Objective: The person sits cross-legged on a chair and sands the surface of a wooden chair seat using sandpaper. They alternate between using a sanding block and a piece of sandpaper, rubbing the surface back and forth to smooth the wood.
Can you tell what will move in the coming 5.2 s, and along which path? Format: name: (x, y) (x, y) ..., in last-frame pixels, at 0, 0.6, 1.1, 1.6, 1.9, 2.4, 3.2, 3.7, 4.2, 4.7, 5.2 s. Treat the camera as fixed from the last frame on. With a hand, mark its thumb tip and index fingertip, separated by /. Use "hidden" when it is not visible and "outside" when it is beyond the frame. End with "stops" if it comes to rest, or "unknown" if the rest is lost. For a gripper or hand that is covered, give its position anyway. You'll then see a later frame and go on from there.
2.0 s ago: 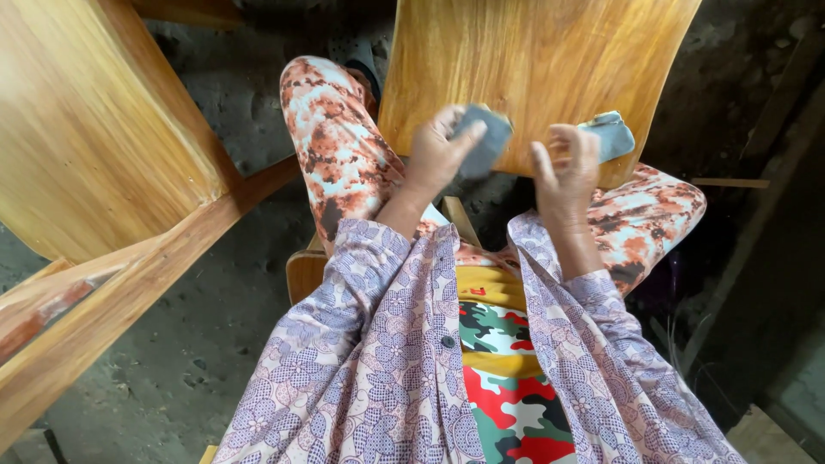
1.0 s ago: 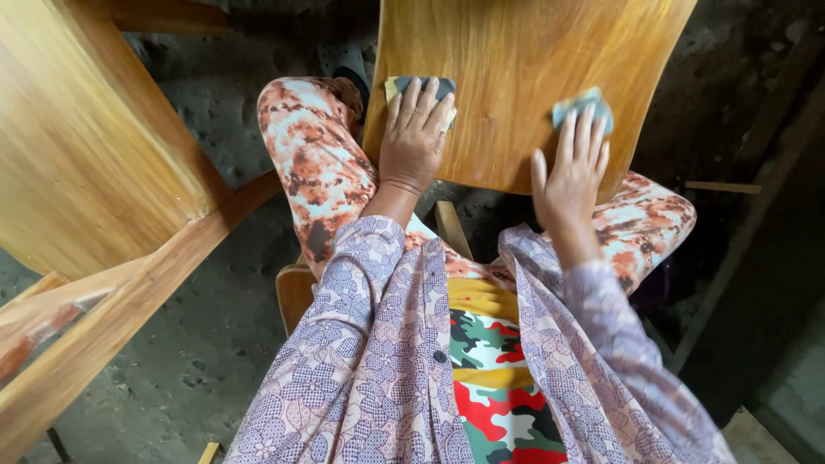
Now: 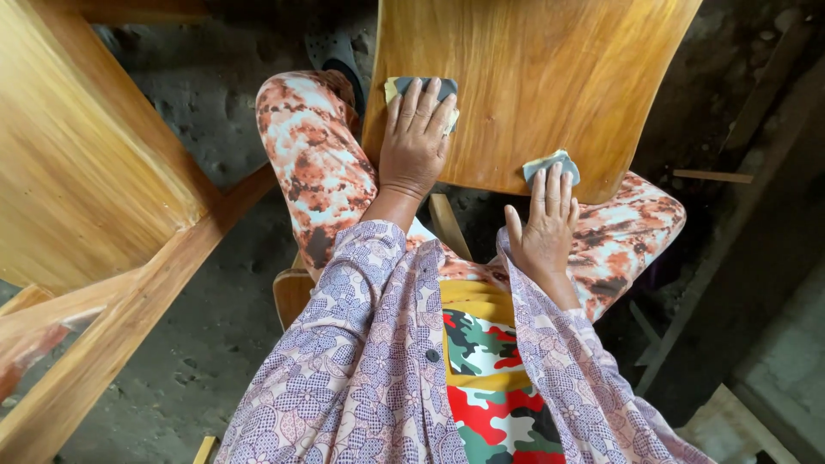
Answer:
pale blue-grey sandpaper with cream backing: (550, 171) (586, 66) (560, 154) (602, 11) outside (592, 39) (590, 76) (627, 31) outside (631, 52) (651, 8)
right hand: (508, 209)/(539, 172) (544, 109)/(578, 68) (540, 166)/(554, 135) (567, 26)/outside outside (573, 65)/(588, 23) (560, 103)/(592, 60) (591, 55)/(633, 12) outside (589, 75)/(639, 36) (606, 31)/outside

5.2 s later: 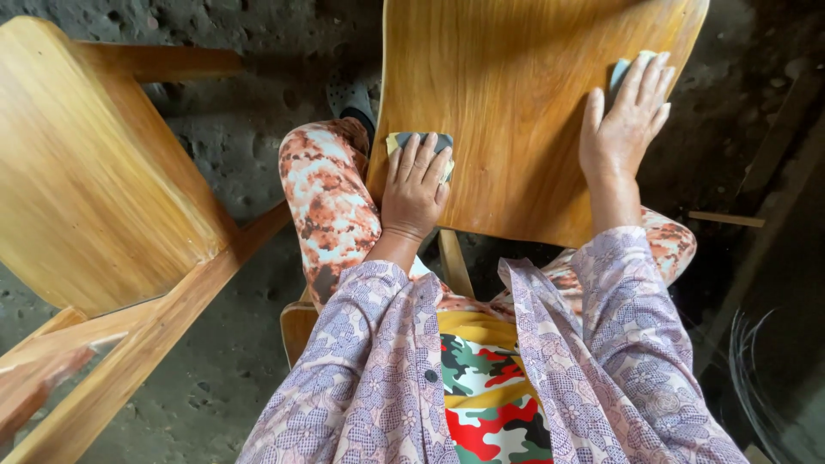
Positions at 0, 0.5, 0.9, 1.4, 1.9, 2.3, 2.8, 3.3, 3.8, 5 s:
dark grey sandpaper with yellow backing: (420, 150) (432, 157) (450, 167) (444, 166) (454, 157) (458, 132) (460, 121) (486, 55) (466, 147) (469, 177)
pale blue-grey sandpaper with cream backing: (633, 73) (528, 197) (532, 200) (532, 200) (529, 171) (608, 174) (634, 111) (635, 101) (623, 124) (579, 175)
left hand: (442, 174)/(450, 146) (450, 183)/(456, 161) (443, 203)/(449, 168) (412, 201)/(417, 172) (472, 198)/(476, 162) (474, 161)/(485, 124) (479, 142)/(483, 109) (503, 72)/(503, 36) (486, 177)/(484, 139) (479, 202)/(487, 187)
right hand: (593, 92)/(644, 54) (510, 209)/(540, 173) (457, 210)/(450, 189) (459, 196)/(444, 171) (496, 183)/(505, 148) (577, 179)/(600, 151) (609, 112)/(655, 83) (614, 101)/(657, 80) (596, 127)/(649, 91) (577, 181)/(590, 178)

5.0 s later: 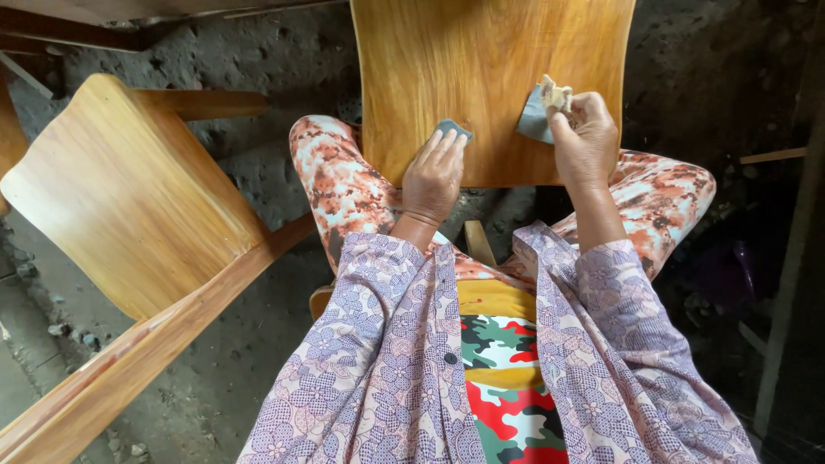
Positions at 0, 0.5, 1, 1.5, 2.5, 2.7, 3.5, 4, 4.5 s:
dark grey sandpaper with yellow backing: (450, 134) (537, 109) (535, 96) stops
pale blue-grey sandpaper with cream backing: (549, 104) (621, 122) (562, 116) (465, 103) (453, 39) (447, 122) (449, 130) (443, 142) (437, 154)
left hand: (460, 152)/(464, 136) (542, 124)/(566, 105) (522, 127)/(532, 114) (459, 106)/(468, 119) (479, 67)/(451, 25) (483, 157)/(449, 110) (486, 170)/(450, 119) (482, 42)/(459, 2) (479, 189)/(436, 142)
right hand: (552, 113)/(563, 106) (632, 131)/(636, 109) (576, 129)/(578, 132) (519, 126)/(532, 120) (522, 89)/(539, 46) stops

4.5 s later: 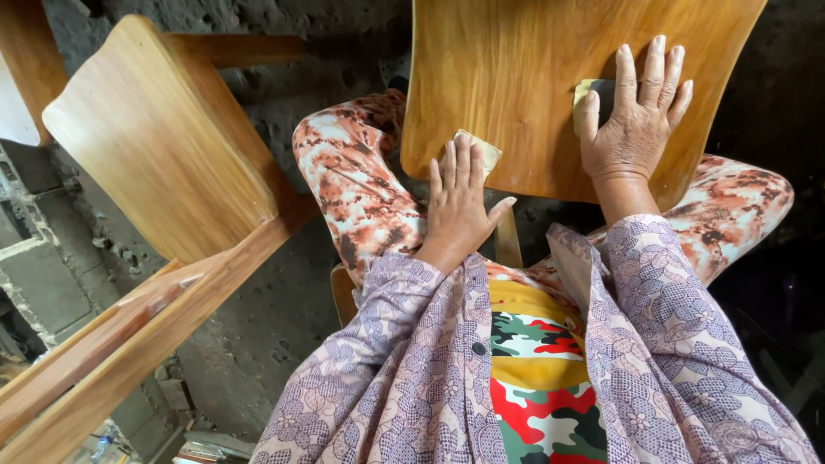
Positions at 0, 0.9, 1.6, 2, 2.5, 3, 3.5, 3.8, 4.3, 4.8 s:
pale blue-grey sandpaper with cream backing: (474, 155) outside (475, 74) outside (469, 107) (481, 53) (491, 35) (494, 1) (508, 84) (520, 54)
left hand: (514, 200)/(475, 144) (553, 50)/outside (527, 124)/(497, 59) outside (521, 157)/(495, 100) (522, 89)/(495, 33) (533, 78)/(507, 19) (542, 46)/outside (541, 135)/(526, 73) (554, 111)/(537, 48)

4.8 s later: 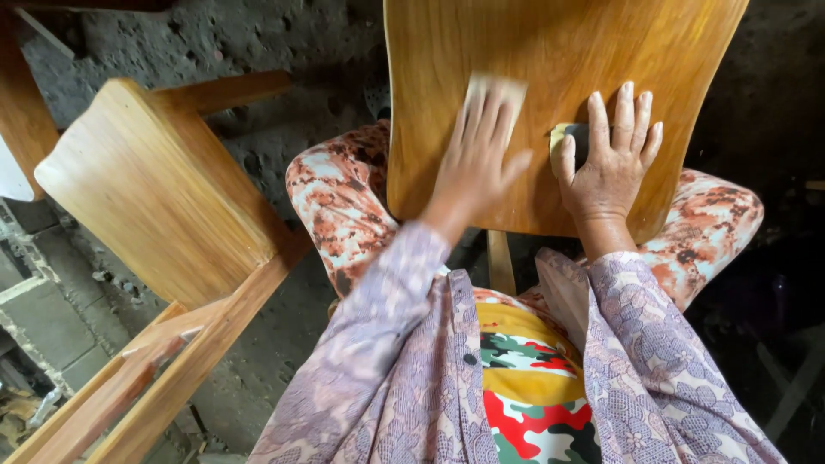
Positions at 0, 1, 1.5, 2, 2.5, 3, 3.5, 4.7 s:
pale blue-grey sandpaper with cream backing: (494, 103) (482, 95) outside (463, 163) (510, 38) (448, 179) (444, 5) hidden
left hand: (530, 155)/(509, 98) (523, 142)/(496, 89) outside (501, 211)/(476, 154) (550, 88)/(529, 30) (485, 215)/(463, 164) (490, 34)/outside unknown

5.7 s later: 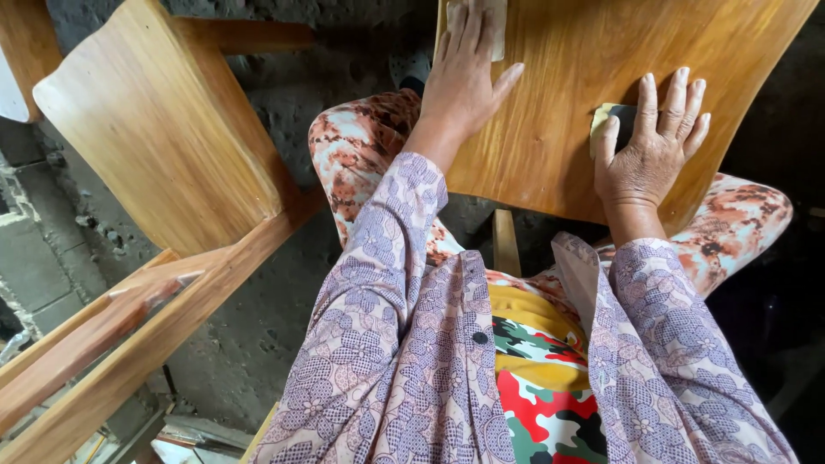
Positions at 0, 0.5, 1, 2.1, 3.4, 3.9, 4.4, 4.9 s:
dark grey sandpaper with yellow backing: (616, 125) (616, 125) (616, 125) (616, 125) (616, 125) (632, 189) (614, 204) (499, 150)
pale blue-grey sandpaper with cream backing: (478, 27) (511, 90) hidden outside (560, 92) (446, 121) (455, 127) (463, 122)
left hand: (521, 71)/(491, 10) (553, 142)/(529, 78) unknown
right hand: (610, 121)/(643, 77) (610, 120)/(645, 74) (614, 122)/(647, 80) (642, 172)/(682, 143) (649, 171)/(688, 142) (629, 190)/(668, 170) (619, 193)/(642, 188) (514, 145)/(542, 121)

